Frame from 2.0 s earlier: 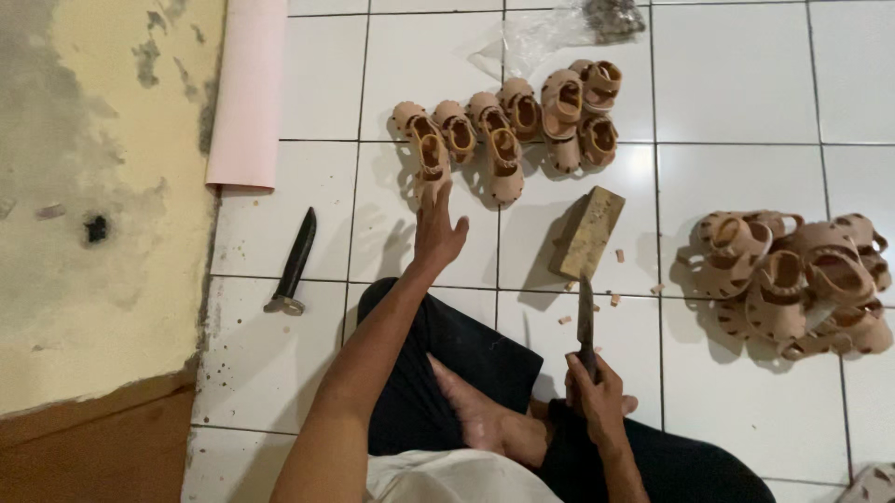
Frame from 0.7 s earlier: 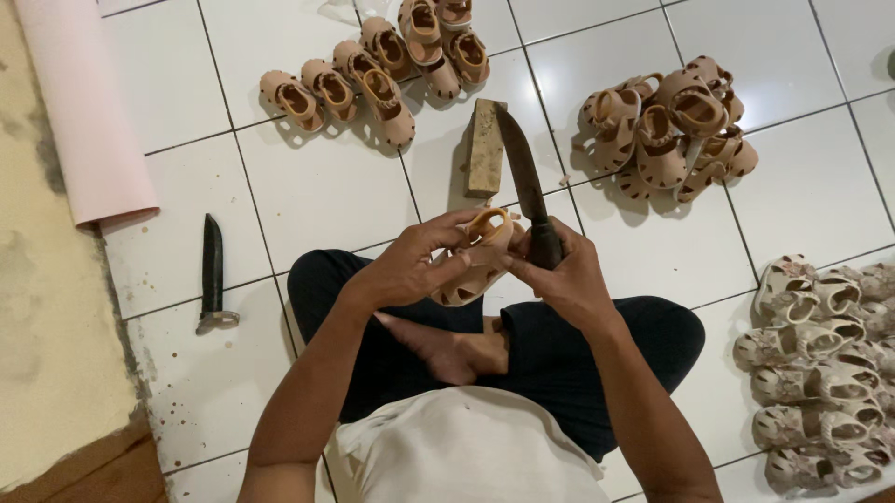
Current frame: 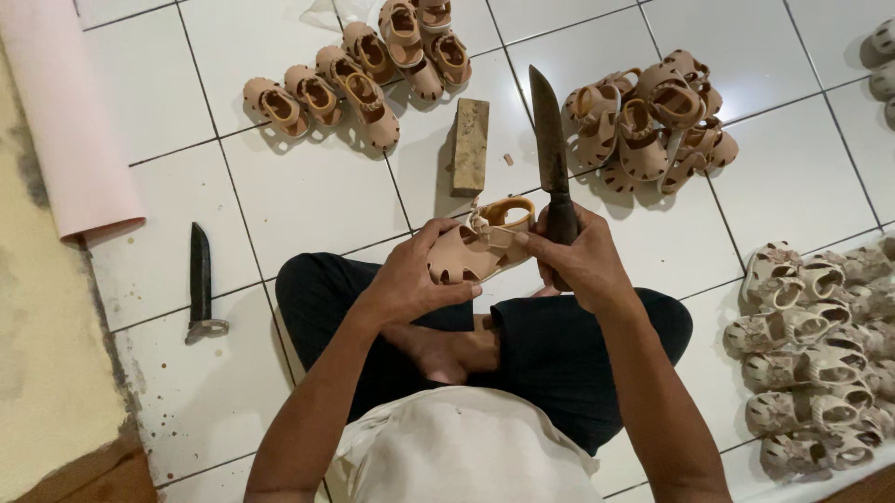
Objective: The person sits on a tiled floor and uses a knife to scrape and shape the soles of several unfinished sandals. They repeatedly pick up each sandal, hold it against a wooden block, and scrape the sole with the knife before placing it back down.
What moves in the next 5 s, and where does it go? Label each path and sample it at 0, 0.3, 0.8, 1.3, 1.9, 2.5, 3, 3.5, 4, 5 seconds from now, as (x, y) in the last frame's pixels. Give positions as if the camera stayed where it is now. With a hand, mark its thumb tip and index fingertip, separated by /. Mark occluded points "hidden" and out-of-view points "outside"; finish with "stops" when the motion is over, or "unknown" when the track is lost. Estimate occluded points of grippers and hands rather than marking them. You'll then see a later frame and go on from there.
knife with dark handle: (554, 168) (558, 170) (568, 154) (563, 159) (510, 222) (514, 176) (512, 199) (507, 215) stops
tan child's sandal: (480, 243) (486, 242) (506, 221) (506, 223) (491, 236) (471, 219) (473, 213) (465, 214) stops
left hand: (479, 295)/(460, 230) (484, 293)/(466, 225) (506, 258)/(491, 240) (507, 248)/(492, 243) (487, 245)/(477, 226) (467, 192)/(460, 193) (468, 195)/(447, 189) stops
right hand: (519, 234)/(538, 232) (515, 241)/(537, 236) (519, 228)/(538, 220) (517, 229)/(542, 225) (510, 262)/(521, 211) (487, 205)/(500, 218) (515, 225)/(525, 227) (521, 229)/(527, 228) (520, 232)/(527, 225) (519, 232)/(527, 211)

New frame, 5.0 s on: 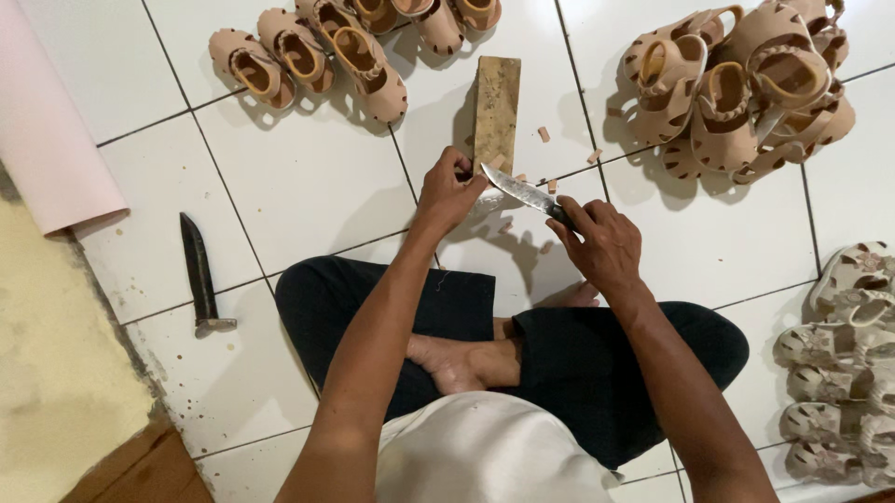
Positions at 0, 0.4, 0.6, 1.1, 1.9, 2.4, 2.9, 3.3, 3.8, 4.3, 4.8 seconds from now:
knife with dark handle: (533, 198) (535, 197) (533, 195) (532, 193) (529, 187) (534, 187) (527, 180) (520, 173) (532, 172) (518, 160) (511, 161)
right hand: (550, 224)/(561, 201) (552, 224)/(564, 201) (551, 221)/(562, 197) (549, 220)/(560, 196) (545, 216)/(557, 189) (549, 218)/(561, 190) (542, 208)/(555, 181) (539, 203)/(551, 177) (550, 190)/(556, 181) (538, 180)/(543, 165) (531, 183)/(538, 160)

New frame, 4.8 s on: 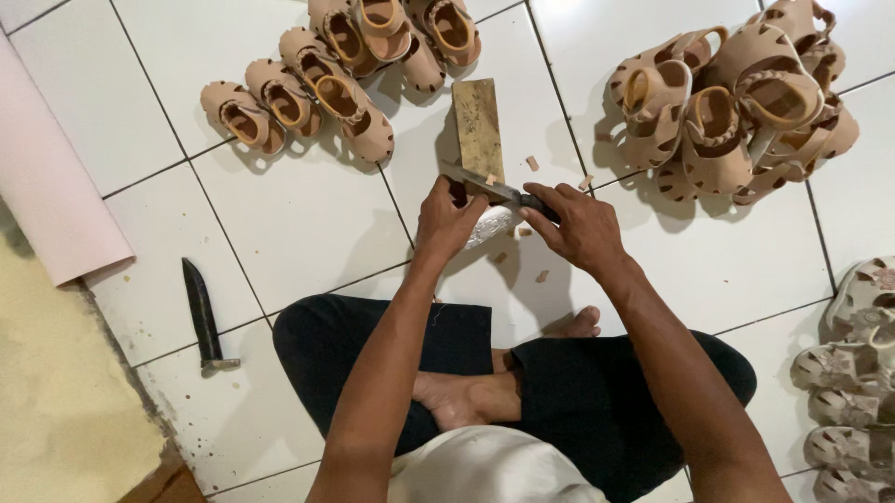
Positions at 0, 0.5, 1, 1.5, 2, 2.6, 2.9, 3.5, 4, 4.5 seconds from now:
knife with dark handle: (501, 191) (550, 207) (582, 232) (591, 263) (814, 123) (556, 282) (559, 328) (520, 315) (453, 182) (505, 117)
tan child's sandal: (487, 224) (489, 221) (489, 254) (489, 288) (647, 56) outside stops
left hand: (487, 198)/(465, 191) (482, 198)/(460, 207) (488, 275)/(476, 277) (507, 366)/(479, 308) (469, 326)/(437, 266) (495, 311)/(503, 287) (502, 334)/(529, 325) (481, 338)/(515, 327) (400, 300)/(430, 270) (381, 269)/(390, 241)
right hand: (522, 214)/(528, 188) (570, 229)/(577, 214) (558, 273)/(552, 273) (543, 312)/(544, 309) (714, 142)/(687, 142) (531, 308)/(527, 309) (525, 370)/(512, 360) (499, 367)/(490, 364) (424, 224)/(449, 213) (463, 170)/(513, 159)

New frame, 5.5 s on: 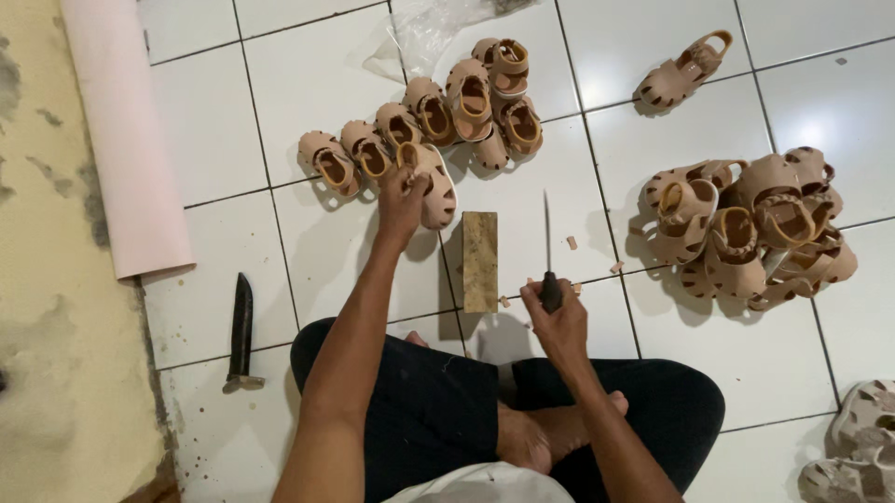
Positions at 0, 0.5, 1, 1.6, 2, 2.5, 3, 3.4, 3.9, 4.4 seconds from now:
knife with dark handle: (548, 256) (531, 243) (571, 275) (580, 276) (576, 272) (548, 300) (520, 286) (552, 282) (551, 286) (592, 279)
tan child's sandal: (428, 184) (451, 325) (481, 354) (501, 351) (512, 329) (511, 333) (488, 330) (498, 338) (497, 346) (504, 360)
left hand: (427, 171)/(422, 171) (448, 297)/(460, 275) (484, 384)/(468, 305) (501, 379)/(488, 301) (521, 338)/(514, 318) (516, 333)/(504, 329) (489, 311)/(484, 311) (492, 333)/(485, 328) (501, 369)/(494, 361) (507, 399)/(493, 337)
right hand: (523, 289)/(536, 291) (492, 311)/(507, 287) (518, 341)/(542, 338) (525, 335)/(549, 336) (523, 329)/(551, 333) (525, 347)/(551, 307) (504, 334)/(526, 325) (515, 328)/(531, 310) (517, 347)/(534, 337) (542, 338)/(561, 329)

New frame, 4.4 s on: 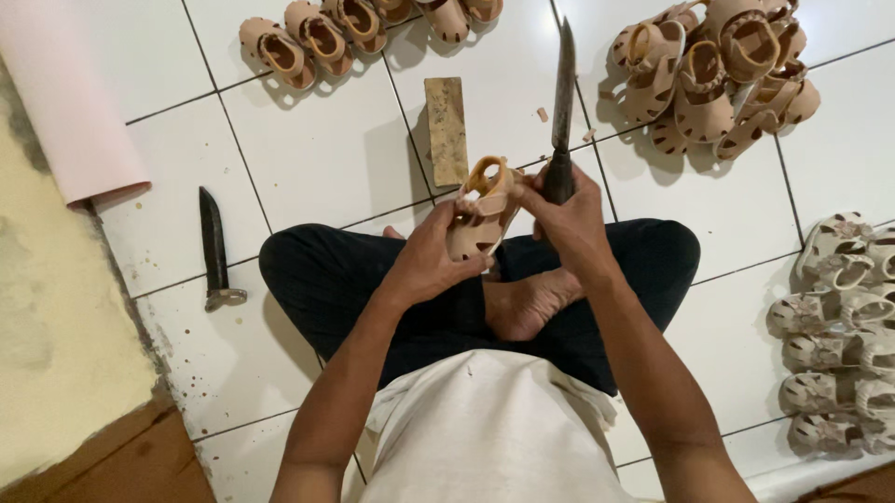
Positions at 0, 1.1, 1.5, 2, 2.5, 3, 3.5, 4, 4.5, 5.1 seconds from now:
knife with dark handle: (562, 119) (591, 115) (590, 119) (516, 162) (495, 151) (503, 176) (504, 200) (498, 196) (498, 192) (500, 181)
tan child's sandal: (481, 214) (507, 181) (514, 172) (491, 200) (465, 206) (461, 207) (456, 207) (454, 207) stops
left hand: (489, 262)/(470, 208) (511, 213)/(486, 155) (516, 197)/(510, 192) (486, 203)/(484, 198) (453, 177)/(448, 176) (452, 181)/(422, 168) (452, 180)/(426, 169) (450, 180)/(427, 166) (447, 184)/(430, 168) (448, 175)/(429, 162)
right hand: (517, 191)/(535, 181) (529, 189)/(560, 178) (531, 185)/(562, 176) (508, 218)/(528, 184) (474, 193)/(497, 203) (507, 199)/(525, 196) (515, 211)/(523, 211) (512, 213)/(524, 202) (516, 214)/(531, 198) (518, 202)/(532, 182)

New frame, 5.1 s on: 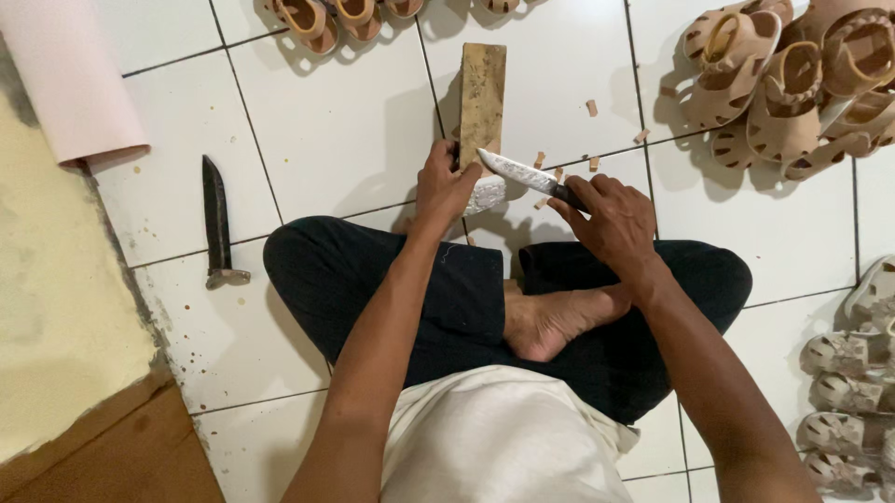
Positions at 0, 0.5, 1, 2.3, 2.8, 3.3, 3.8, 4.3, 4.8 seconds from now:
knife with dark handle: (534, 179) (532, 178) (536, 182) (534, 177) (516, 164) (507, 152) (558, 170) (543, 173) (539, 175)
right hand: (552, 205)/(570, 184) (548, 204)/(565, 184) (550, 209)/(568, 185) (549, 202)/(566, 179) (533, 192)/(549, 167) (529, 172)/(539, 162) (579, 186)/(587, 178) (563, 190)/(575, 186) (554, 187)/(561, 188)

